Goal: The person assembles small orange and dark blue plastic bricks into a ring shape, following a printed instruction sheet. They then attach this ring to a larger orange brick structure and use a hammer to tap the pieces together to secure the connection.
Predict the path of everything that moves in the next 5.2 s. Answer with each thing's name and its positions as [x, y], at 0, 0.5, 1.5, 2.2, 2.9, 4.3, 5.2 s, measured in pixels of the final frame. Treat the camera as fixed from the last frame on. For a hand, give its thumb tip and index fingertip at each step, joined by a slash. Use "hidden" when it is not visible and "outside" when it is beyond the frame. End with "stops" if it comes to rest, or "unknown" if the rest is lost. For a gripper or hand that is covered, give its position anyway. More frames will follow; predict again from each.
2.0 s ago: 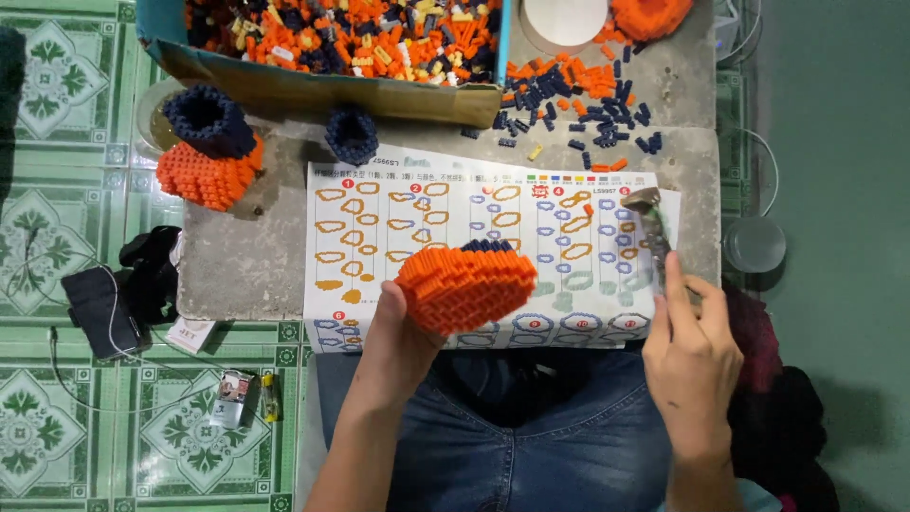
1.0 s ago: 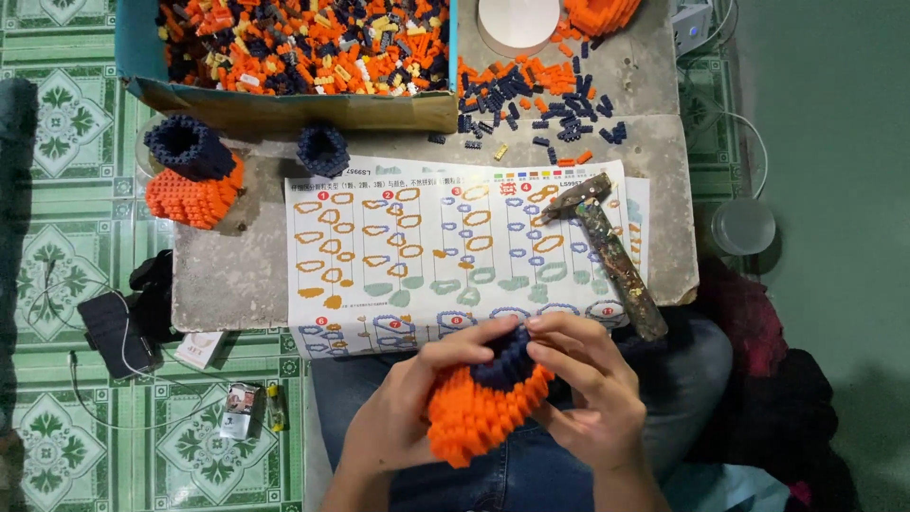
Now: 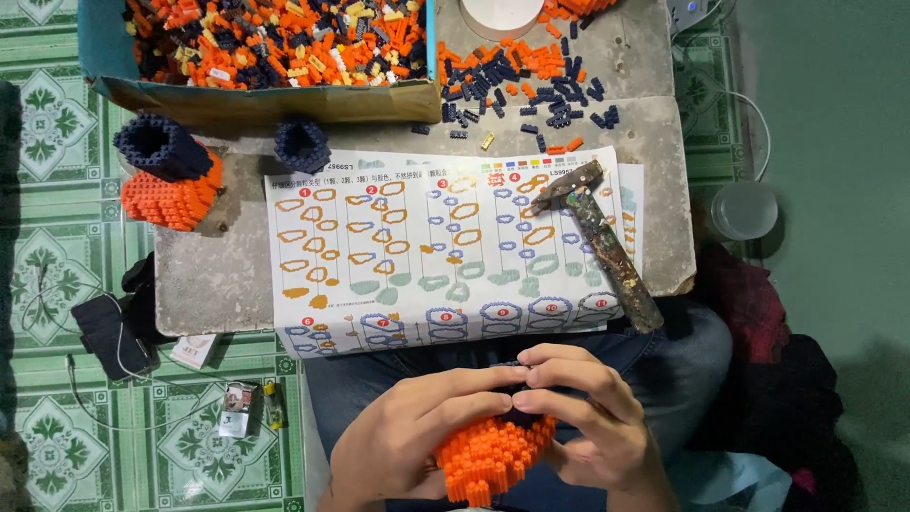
orange brick structure with short navy ring: [493, 447] [494, 402] [467, 349] [468, 335] [473, 329] [463, 322] [465, 311]
left hand: [492, 465]/[510, 403] [440, 486]/[489, 328] [478, 394]/[450, 341] [477, 378]/[466, 305] [479, 376]/[471, 307] [478, 360]/[465, 299] [479, 351]/[462, 294]
right hand: [509, 432]/[521, 399] [522, 423]/[538, 410] [485, 394]/[478, 348] [492, 375]/[488, 360] [494, 364]/[477, 350] [497, 349]/[477, 319] [496, 343]/[467, 301]

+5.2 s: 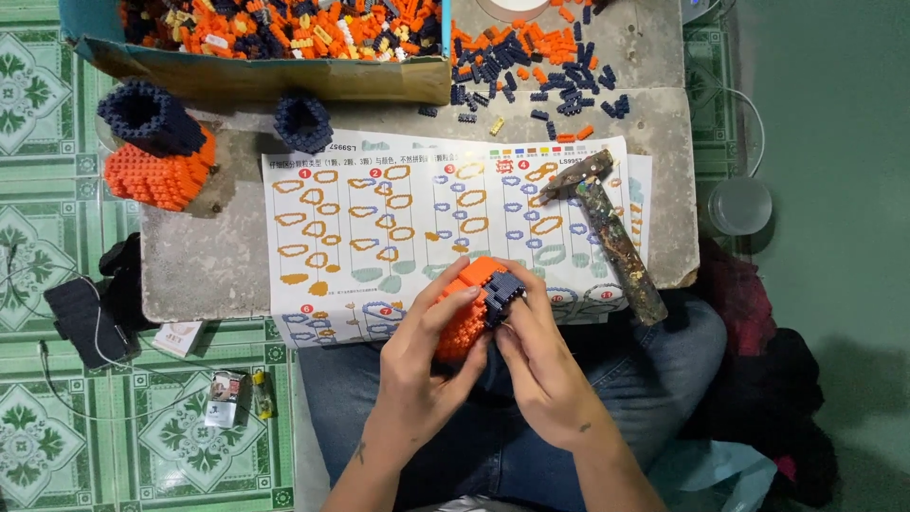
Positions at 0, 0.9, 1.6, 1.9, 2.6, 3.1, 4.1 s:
orange brick structure with short navy ring: [473, 306] [474, 312] [469, 317] [477, 339] [481, 367] [488, 375] [432, 231]
worn metal hammer: [610, 232] [610, 232] [610, 232] [610, 232] [610, 232] [610, 232] [613, 206]
left hand: [487, 348]/[474, 289] [477, 359]/[474, 291] [482, 359]/[462, 278] [475, 393]/[473, 290] [449, 401]/[473, 310] [442, 391]/[483, 324] [450, 274]/[405, 188]
right hand: [504, 339]/[475, 295] [508, 344]/[470, 310] [501, 350]/[491, 333] [512, 363]/[508, 334] [509, 402]/[529, 343] [500, 398]/[525, 360] [636, 267]/[637, 209]

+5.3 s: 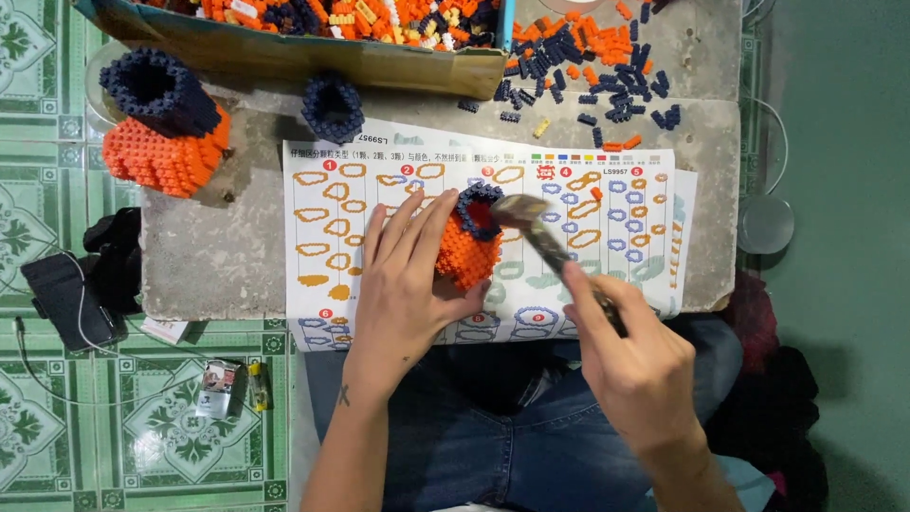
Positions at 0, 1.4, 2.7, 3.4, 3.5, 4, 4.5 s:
orange brick structure with short navy ring: [468, 239] [468, 242] [537, 446] [522, 413] [520, 408] [513, 393] [510, 393]
worn metal hammer: [559, 259] [668, 252] [701, 289] stops
left hand: [498, 283]/[452, 195] [486, 294]/[450, 199] [462, 428]/[543, 380] [535, 445]/[529, 367] [536, 442]/[537, 380] [522, 429]/[530, 403] [523, 422]/[535, 417]
right hand: [575, 304]/[570, 264] [662, 301]/[693, 248] [553, 487]/[575, 422] [569, 455]/[553, 423] [567, 438]/[553, 423] [550, 422]/[521, 382] [547, 413]/[517, 366]

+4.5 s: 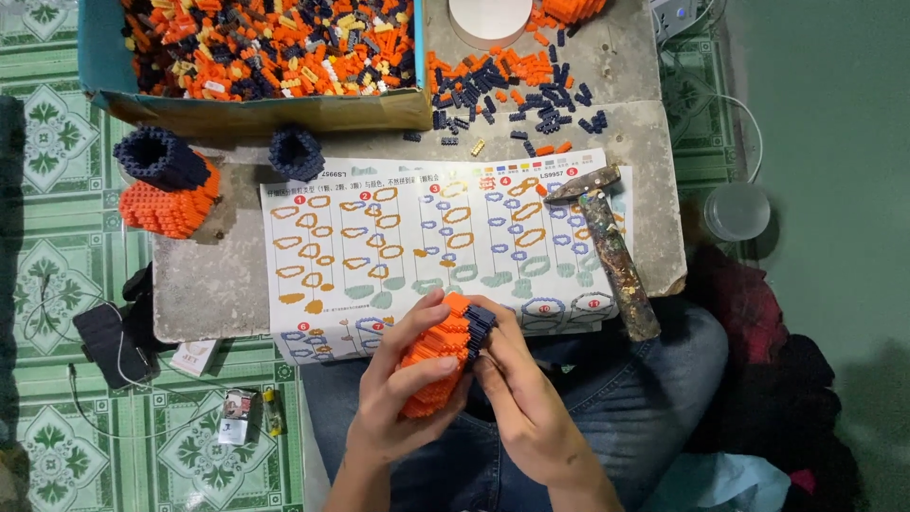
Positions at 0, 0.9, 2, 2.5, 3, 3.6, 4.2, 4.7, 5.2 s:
orange brick structure with short navy ring: [444, 351] [442, 362] [427, 343] [429, 340] [469, 360] [477, 374] [479, 405] [476, 410] [462, 387]
left hand: [470, 386]/[456, 362] [475, 407]/[464, 404] [455, 376]/[398, 338] [440, 365]/[396, 311] [491, 419]/[462, 328] [506, 438]/[471, 341] [484, 420]/[486, 372] [489, 425]/[463, 365] [493, 427]/[459, 350]
right hand: [476, 366]/[446, 326] [469, 389]/[438, 330] [461, 372]/[457, 350] [441, 393]/[475, 320] [495, 366]/[514, 298] [514, 376]/[522, 308] [518, 382]/[505, 328] [517, 383]/[504, 330] [493, 419]/[488, 344]

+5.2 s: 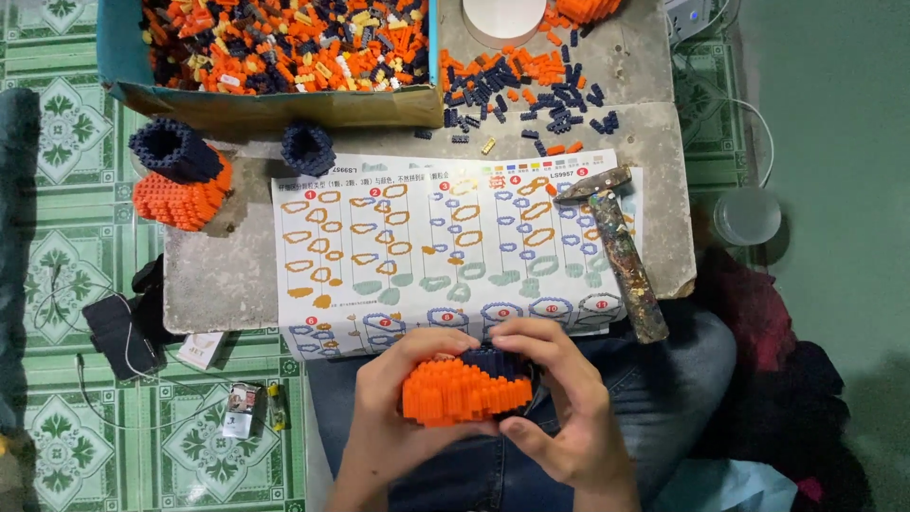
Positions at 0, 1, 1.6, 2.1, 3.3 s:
orange brick structure with short navy ring: [466, 388] [478, 338] [488, 345] [484, 339] [468, 331]
left hand: [496, 429]/[464, 351] [481, 386]/[455, 283] [492, 389]/[466, 287] [483, 383]/[464, 294] [490, 355]/[446, 295]
right hand: [498, 420]/[494, 345] [487, 406]/[502, 316] [495, 407]/[512, 323] [507, 396]/[505, 313] [493, 361]/[492, 315]

